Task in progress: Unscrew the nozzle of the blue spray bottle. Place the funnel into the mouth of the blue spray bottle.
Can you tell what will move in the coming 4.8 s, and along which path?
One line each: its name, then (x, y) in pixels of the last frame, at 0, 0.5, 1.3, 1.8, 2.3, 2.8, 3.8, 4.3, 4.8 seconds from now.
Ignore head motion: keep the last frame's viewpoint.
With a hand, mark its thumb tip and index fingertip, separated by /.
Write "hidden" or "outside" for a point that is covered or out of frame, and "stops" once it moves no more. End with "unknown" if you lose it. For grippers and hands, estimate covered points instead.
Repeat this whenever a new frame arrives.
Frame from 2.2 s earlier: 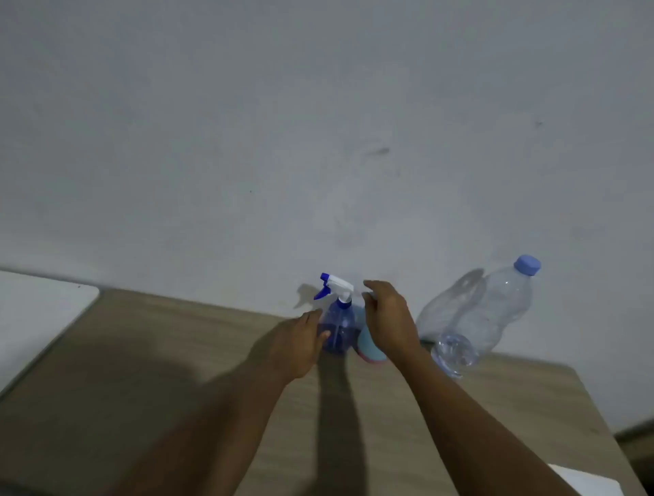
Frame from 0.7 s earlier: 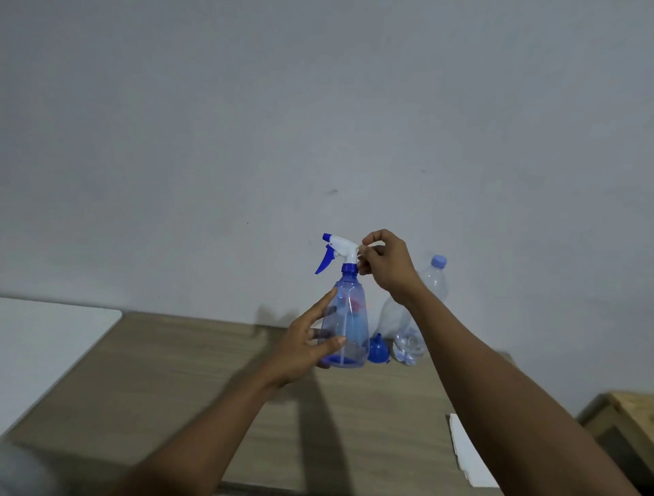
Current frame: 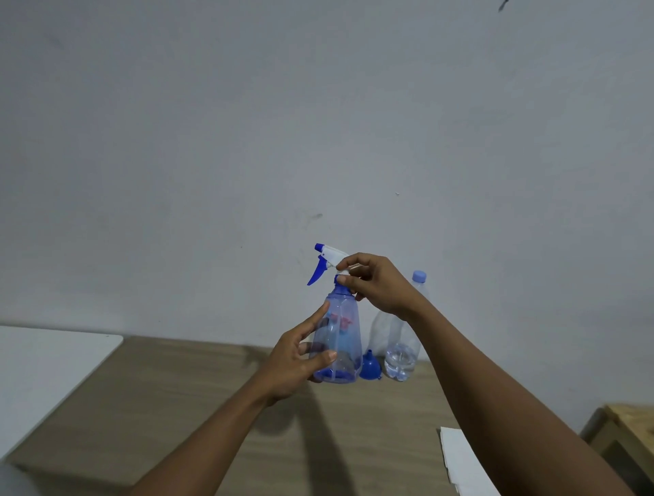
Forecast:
translucent blue spray bottle body: (338, 337) (338, 333) (325, 325) (319, 318) (316, 318) (313, 339) (310, 413) (308, 414) (307, 418)
white and blue spray nozzle with tube: (332, 258) (332, 247) (322, 238) (316, 232) (313, 234) (347, 200) (351, 405) (351, 409) (349, 417)
left hand: (337, 350)/(327, 304) (336, 350)/(325, 296) (325, 342)/(314, 289) (321, 335)/(310, 284) (315, 334)/(304, 286) (313, 365)/(305, 315) (309, 438)/(300, 400) stops
right hand: (341, 276)/(339, 270) (339, 266)/(337, 260) (332, 264)/(327, 249) (322, 258)/(320, 241) (322, 259)/(317, 243) (352, 227)/(351, 212) (361, 415)/(357, 407) (359, 406)/(358, 402) (382, 383)/(378, 378)

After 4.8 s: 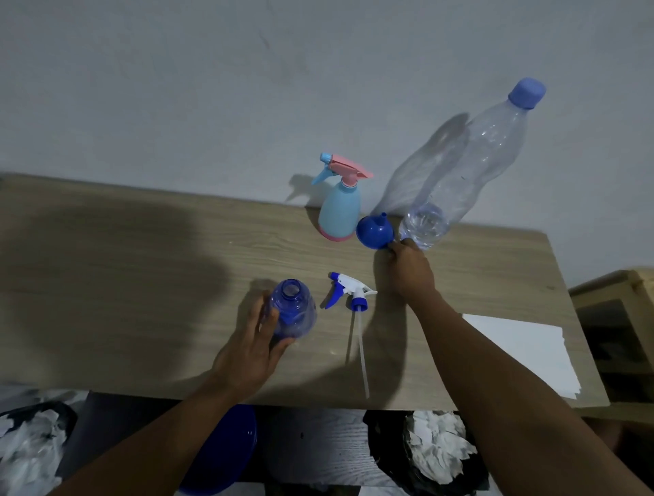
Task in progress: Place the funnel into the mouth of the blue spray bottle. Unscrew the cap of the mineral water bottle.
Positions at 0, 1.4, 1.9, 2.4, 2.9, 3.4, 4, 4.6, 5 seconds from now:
blue funnel: (375, 231) (306, 277) (291, 280) stops
clear plastic mineral water bottle: (470, 172) (470, 172) (470, 172) (470, 172) (469, 185) (491, 213) (493, 334) (468, 319) (464, 316)
small pale blue bottle cap: (527, 93) (527, 93) (527, 93) (527, 93) (528, 94) (552, 127) (555, 254) (600, 267) (594, 264)
left hand: (293, 336)/(274, 293) (291, 341)/(276, 296) (291, 339)/(263, 291) (334, 387)/(313, 354) (487, 146)/(463, 113) (523, 184)/(504, 139) (513, 321)/(495, 267) (612, 263)/(625, 229) (611, 270)/(603, 238)
right hand: (393, 257)/(388, 249) (345, 294)/(334, 295) (333, 286)/(321, 290) (435, 274)/(423, 275) (525, 155)/(528, 137) (549, 208)/(557, 162) (541, 348)/(571, 289) (481, 339)/(507, 280) (476, 335)/(501, 278)

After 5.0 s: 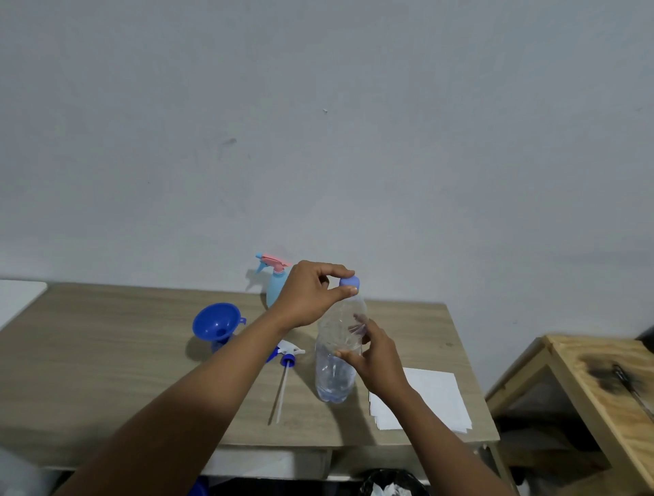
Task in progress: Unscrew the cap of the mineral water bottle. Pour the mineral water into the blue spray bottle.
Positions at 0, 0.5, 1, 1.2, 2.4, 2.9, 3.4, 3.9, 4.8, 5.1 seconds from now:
clear plastic mineral water bottle: (339, 346) (339, 345) (338, 347) (339, 345) (352, 338) (323, 323) (284, 365) (289, 361) (298, 362) (298, 360)
small pale blue bottle cap: (349, 284) (350, 283) (350, 285) (348, 278) (319, 410) (314, 412) stops
left hand: (355, 286)/(353, 272) (360, 287)/(358, 274) (351, 291)/(348, 285) (355, 282)/(350, 270) (323, 413)/(316, 383) (234, 336)/(205, 309) (218, 337)/(201, 303) (217, 338)/(205, 307) (212, 338)/(204, 308) (210, 338)/(204, 307)
right hand: (334, 350)/(353, 314) (335, 348)/(354, 313) (333, 349)/(353, 314) (334, 350)/(353, 315) (341, 348)/(364, 313) (305, 327)/(342, 269) (253, 356)/(258, 291) (258, 357)/(250, 297) (272, 360)/(258, 300) (272, 357)/(258, 297)

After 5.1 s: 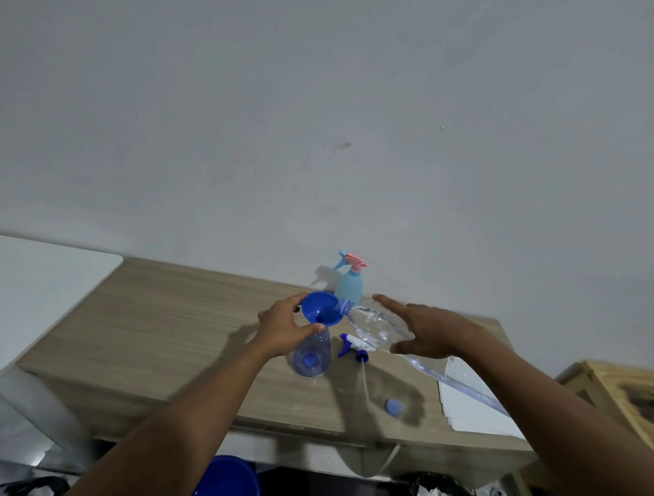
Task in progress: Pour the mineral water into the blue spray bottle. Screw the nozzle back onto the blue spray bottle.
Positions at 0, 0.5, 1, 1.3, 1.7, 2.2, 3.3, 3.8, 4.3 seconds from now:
blue funnel: (322, 310) (322, 310) (322, 310) (322, 310) (322, 310) (322, 310) (321, 309) (349, 337) (327, 372)
clear plastic mineral water bottle: (417, 353) (416, 350) (413, 350) (423, 337) (440, 323) (436, 332) stops
left hand: (326, 324)/(316, 295) (324, 324)/(313, 294) (324, 324)/(314, 295) (324, 324)/(313, 296) (323, 326)/(312, 296) (323, 326)/(312, 298) (322, 340)/(310, 305) (311, 344)/(305, 323) (297, 343)/(289, 320)
right hand: (391, 347)/(376, 291) (388, 344)/(374, 289) (383, 344)/(374, 287) (395, 324)/(413, 272) (426, 320)/(473, 287) (422, 339)/(472, 319) (346, 311)/(340, 317) (371, 344)/(366, 346) (341, 384)/(339, 385)

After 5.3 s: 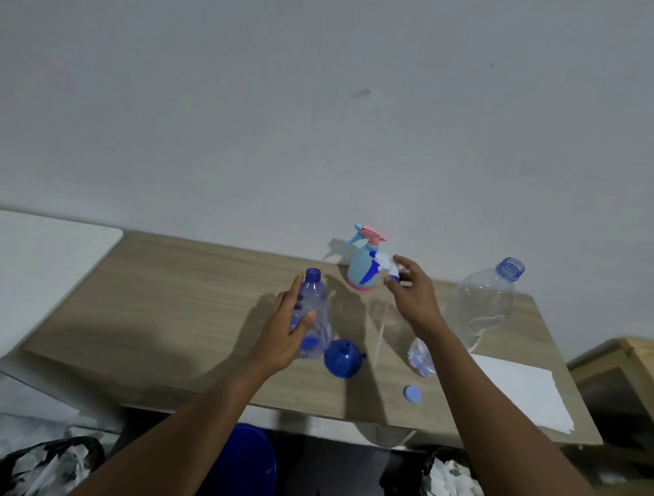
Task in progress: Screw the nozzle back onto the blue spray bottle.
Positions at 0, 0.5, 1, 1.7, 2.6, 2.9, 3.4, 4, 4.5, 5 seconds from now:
translucent blue spray bottle body: (312, 316) (350, 340) (362, 337) (370, 316) (366, 311) (364, 307) (370, 304) (365, 307) (361, 303) (362, 295)
white and blue spray nozzle with tube: (384, 264) (441, 135) (457, 98) (382, 193) (397, 192) (393, 186) (402, 182) (396, 189) (392, 184) (389, 178)
left hand: (312, 311)/(302, 275) (343, 309)/(347, 273) (352, 303)/(356, 265) (362, 275)/(363, 238) (363, 276)/(367, 234) (362, 273)/(365, 231) (372, 269)/(372, 225) (365, 275)/(365, 230) (362, 273)/(364, 228) (363, 265)/(361, 224)
right hand: (387, 279)/(392, 259) (447, 165)/(451, 141) (460, 143)/(466, 112) (397, 230)/(396, 201) (390, 235)/(379, 209) (398, 229)/(384, 204) (394, 227)/(390, 194) (399, 223)/(386, 199) (391, 230)/(382, 201) (376, 227)/(374, 194)

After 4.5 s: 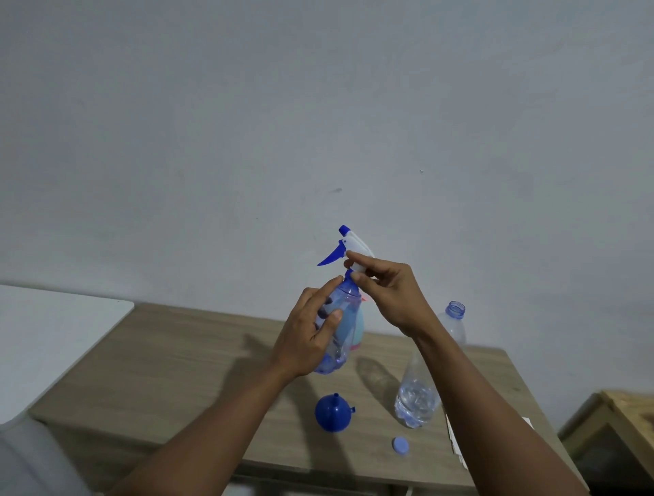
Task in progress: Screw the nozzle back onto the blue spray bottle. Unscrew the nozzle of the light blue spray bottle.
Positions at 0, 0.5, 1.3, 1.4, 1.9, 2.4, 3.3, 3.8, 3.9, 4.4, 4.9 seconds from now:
translucent blue spray bottle body: (337, 327) (338, 323) (337, 317) (338, 318) (360, 396) (393, 450) (304, 327) stops
white and blue spray nozzle with tube: (353, 244) (350, 241) (347, 236) (347, 238) (355, 316) (348, 369) (299, 288) (305, 289) stops
light blue spray bottle with pink nozzle: (358, 325) (358, 325) (358, 325) (358, 325) (358, 325) (358, 325) (358, 325) (358, 325) (358, 325) (343, 289) (351, 292)
left hand: (337, 306)/(338, 276) (338, 301)/(336, 274) (339, 298)/(330, 276) (339, 300)/(327, 286) (298, 366)/(285, 348) (278, 402)/(271, 384) (280, 407)/(270, 388) (282, 406)/(271, 388) (283, 408)/(272, 390) (351, 338)/(344, 317) (358, 344)/(352, 317)
right hand: (356, 276)/(348, 256) (345, 274)/(342, 252) (347, 262)/(354, 233) (345, 257)/(369, 225) (345, 315)/(339, 323) (337, 359)/(339, 385) (302, 292)/(303, 289) (314, 288)/(329, 270) (338, 286)/(350, 275) (363, 300)/(364, 290) (364, 302)/(361, 303)

